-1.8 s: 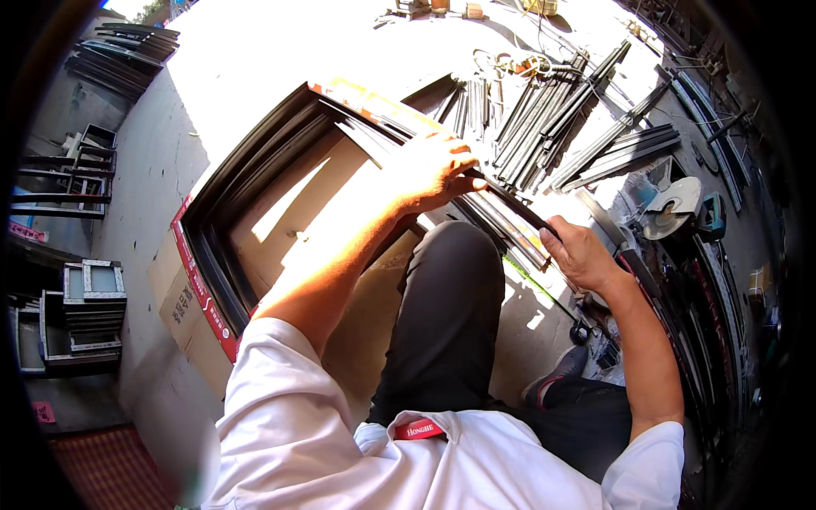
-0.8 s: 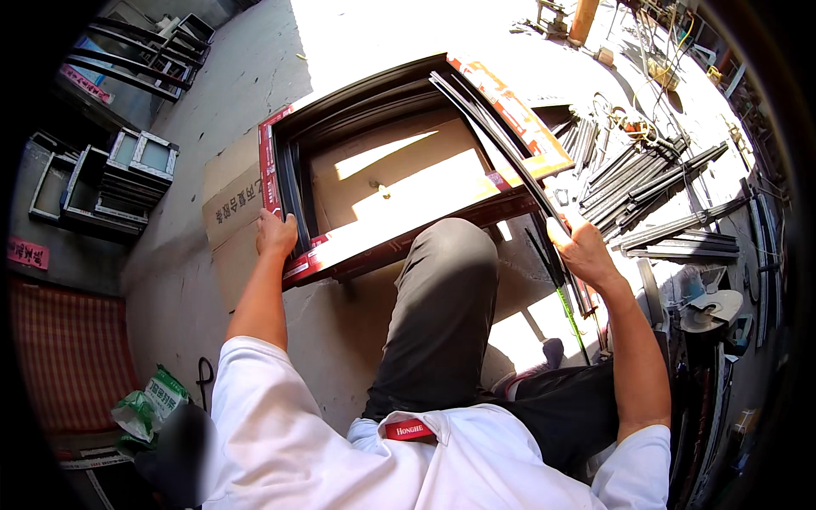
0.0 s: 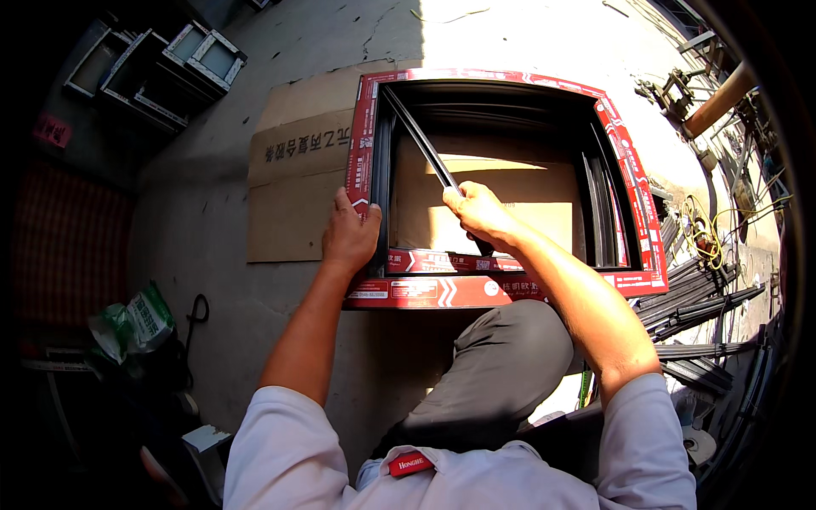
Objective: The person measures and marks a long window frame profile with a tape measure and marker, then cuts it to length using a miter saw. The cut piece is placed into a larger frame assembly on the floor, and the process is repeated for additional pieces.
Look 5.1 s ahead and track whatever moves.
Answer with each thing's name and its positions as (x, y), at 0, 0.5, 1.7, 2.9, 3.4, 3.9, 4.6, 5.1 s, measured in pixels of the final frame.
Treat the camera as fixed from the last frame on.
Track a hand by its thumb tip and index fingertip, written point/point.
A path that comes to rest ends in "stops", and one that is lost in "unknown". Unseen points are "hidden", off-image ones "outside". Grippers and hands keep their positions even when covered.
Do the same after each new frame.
long thin black glazing strip: (433, 159) (418, 167) (379, 187) (382, 180) (384, 175) (380, 178) hidden hidden
black window frame with red protective tape: (497, 185) (493, 183) (481, 202) (488, 191) (496, 185) (499, 197) (513, 184) (492, 158)
left hand: (374, 205)/(342, 189) (375, 204)/(344, 188) (361, 198)/(354, 190) (379, 220)/(352, 187) (382, 219)/(349, 190) (392, 219)/(344, 185) (366, 207)/(339, 171) (378, 199)/(355, 169)
right hand: (445, 194)/(455, 210) (421, 193)/(434, 210) (365, 214)/(374, 222) (369, 199)/(382, 220) (383, 201)/(393, 224) (539, 253)/(548, 260) (539, 266)/(548, 262) (578, 341)/(596, 322)

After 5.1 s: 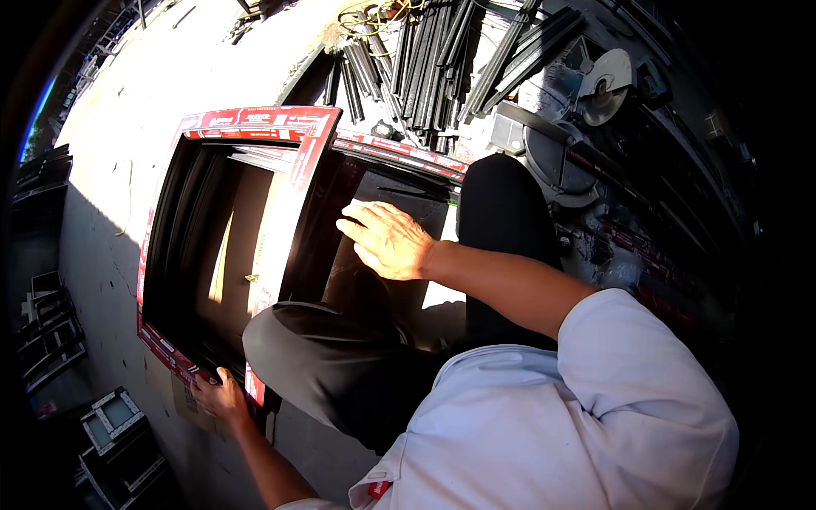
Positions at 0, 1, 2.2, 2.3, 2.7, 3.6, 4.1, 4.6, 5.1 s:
black tape measure with green blade: hidden (561, 211) (558, 238) (557, 238) (557, 240) (542, 247) (546, 250) (541, 246) hidden
left hand: (217, 367)/(195, 373) (394, 268)/(379, 243) (416, 281)/(403, 244) (416, 281)/(402, 245) (412, 279)/(397, 246) (411, 273)/(395, 242) (413, 268)/(394, 239) stops
right hand: (357, 248)/(341, 223) (424, 286)/(431, 286) (550, 253)/(565, 239) (551, 254)/(564, 239) (552, 254)/(562, 237) (535, 259)/(540, 254) (537, 254)/(547, 249) (542, 247)/(555, 239) (488, 202)/(492, 179)

